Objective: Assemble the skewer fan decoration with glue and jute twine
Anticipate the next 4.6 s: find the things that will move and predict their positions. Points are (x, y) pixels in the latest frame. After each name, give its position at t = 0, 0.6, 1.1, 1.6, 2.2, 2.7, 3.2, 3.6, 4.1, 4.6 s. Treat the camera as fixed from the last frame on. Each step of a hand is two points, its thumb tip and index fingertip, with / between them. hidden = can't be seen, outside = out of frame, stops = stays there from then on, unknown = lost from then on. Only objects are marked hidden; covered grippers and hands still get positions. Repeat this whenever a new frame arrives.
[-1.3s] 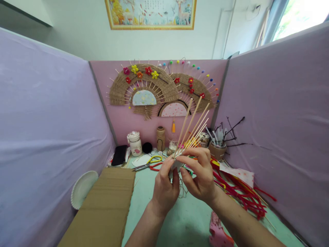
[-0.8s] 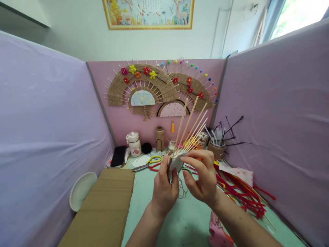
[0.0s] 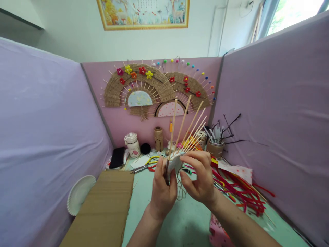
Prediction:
skewer fan with pale blue semicircular base: (175, 160) (162, 158) (156, 155) (154, 156) (154, 160) (156, 159) (158, 158) (160, 160) stops
jute twine strand: (180, 191) (177, 190) (173, 172) (164, 182) (160, 188) (160, 189) (166, 179) hidden hidden hidden
left hand: (173, 174)/(160, 159) (162, 165)/(155, 156) (157, 165)/(148, 154) (150, 162)/(145, 152) (140, 159)/(145, 155) (157, 160)/(153, 153) (161, 162)/(158, 152) (163, 168)/(161, 153) (165, 168)/(164, 153) (166, 167)/(166, 157)
right hand: (183, 168)/(182, 159) (181, 165)/(184, 163) (176, 160)/(180, 155) (167, 171)/(167, 162) (166, 177)/(168, 165) (168, 178)/(169, 165) (169, 183)/(165, 169) (162, 191)/(158, 172) (163, 189)/(159, 171) (163, 191)/(156, 177)

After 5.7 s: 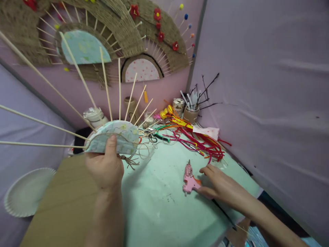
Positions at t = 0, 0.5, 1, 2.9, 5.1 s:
skewer fan with pale blue semicircular base: (112, 132) (119, 132) (135, 133) (145, 138) (146, 139)
pink hot glue gun: (191, 180) (191, 181) (216, 167) (187, 166) (194, 157)
jute twine strand: (143, 151) (141, 153) (151, 154) (151, 156) (154, 155)
left hand: (115, 133)/(104, 130) (125, 134)/(119, 131) (140, 140)/(137, 130) (149, 143)/(151, 133) (150, 143)/(150, 133)
right hand: (199, 185)/(199, 175) (196, 184)/(196, 185) (205, 175)/(196, 175) (178, 176)/(172, 177) (186, 165)/(182, 170)

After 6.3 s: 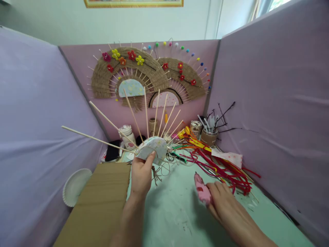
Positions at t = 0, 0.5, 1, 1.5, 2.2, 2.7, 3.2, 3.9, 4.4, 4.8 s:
skewer fan with pale blue semicircular base: (152, 145) (157, 146) (153, 146) (154, 147) (154, 147) (152, 146) (149, 146) (144, 146) stops
pink hot glue gun: (203, 190) (195, 214) stops
jute twine strand: (164, 168) (166, 169) (165, 166) (163, 164) (164, 163) (165, 163) (165, 162) (159, 160) hidden hidden
left hand: (155, 149)/(153, 144) (159, 152)/(156, 143) (156, 150)/(154, 141) (156, 151)/(154, 141) (156, 151)/(154, 141) (154, 150)/(152, 141) (151, 150)/(146, 141) (145, 149)/(142, 140) (152, 152)/(150, 142) (156, 151)/(152, 142)
right hand: (209, 198)/(205, 196) (185, 187)/(184, 178) (163, 146)/(166, 150) (160, 134)/(162, 136) (161, 134)/(163, 137) (162, 135)/(164, 138) (163, 136)/(165, 140) (160, 144)/(157, 137) (145, 161)/(137, 152) (145, 161)/(138, 153)

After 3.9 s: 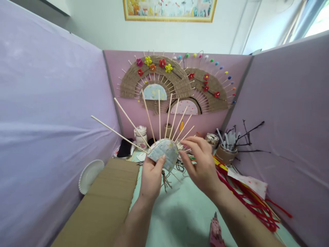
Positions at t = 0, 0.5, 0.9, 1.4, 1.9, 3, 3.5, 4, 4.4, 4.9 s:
skewer fan with pale blue semicircular base: (163, 149) (166, 149) (167, 149) (167, 149) (169, 153) (161, 151) (146, 146) (142, 144) (136, 143) (147, 143)
jute twine strand: (178, 167) hidden hidden hidden (184, 175) (183, 166) (182, 162) (178, 156) (181, 155) (176, 191)
left hand: (165, 152)/(161, 143) (173, 157)/(171, 146) (178, 158)/(173, 147) (179, 159)/(174, 150) (172, 156)/(169, 146) (163, 150)/(155, 143) (150, 146)/(143, 141) (146, 146)/(139, 141) (142, 146)/(133, 140) (148, 146)/(141, 140)
right hand: (182, 151)/(180, 143) (167, 166)/(162, 155) (167, 165)/(163, 155) (167, 167)/(161, 155) (189, 150)/(185, 142) (186, 157)/(183, 153) (188, 161)/(186, 163) (182, 155)/(181, 158) (199, 159)/(197, 163) (195, 203)/(191, 189)

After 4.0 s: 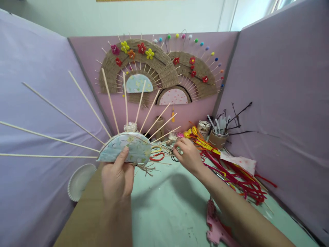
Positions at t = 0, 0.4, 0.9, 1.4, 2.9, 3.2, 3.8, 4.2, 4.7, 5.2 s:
skewer fan with pale blue semicircular base: (125, 143) (117, 143) (132, 141) (146, 145) (190, 160) (163, 145) (176, 150) (202, 172) (207, 185) (201, 186)
pink hot glue gun: (216, 226) (216, 226) (216, 226) (216, 226) (216, 226) (216, 226) (242, 223) outside outside outside
jute twine strand: (168, 149) (171, 148) (167, 185) (171, 201) (190, 221) (193, 223) (179, 207) (183, 208) (195, 211) (201, 212)
left hand: (129, 144)/(121, 140) (123, 145)/(113, 141) (133, 144)/(125, 138) (148, 150)/(139, 143) (188, 174)/(186, 164) (163, 156)/(162, 149) (177, 165)/(175, 151) (203, 185)/(203, 179) (209, 194)/(215, 186) (208, 195)/(214, 184)
right hand: (174, 147)/(173, 150) (191, 148)/(190, 152) (189, 192)/(185, 178) (216, 225)/(210, 213) (222, 197)/(206, 182) (228, 243)/(227, 221) (248, 246)/(237, 240) outside outside outside

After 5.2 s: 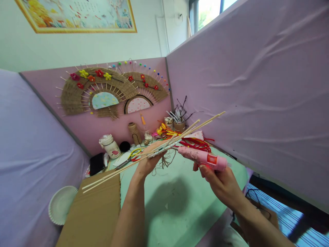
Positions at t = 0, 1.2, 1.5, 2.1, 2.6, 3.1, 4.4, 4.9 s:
pink hot glue gun: (204, 158) (203, 159) (202, 159) (204, 158) (204, 156) (205, 155) (207, 152) (207, 151)
right hand: (200, 163)/(197, 171) (199, 163)/(199, 172) (199, 164)/(199, 173) (199, 163)/(199, 172) (200, 162)/(201, 171) (202, 160)/(201, 170) (204, 157)/(204, 169) (204, 155)/(205, 168)

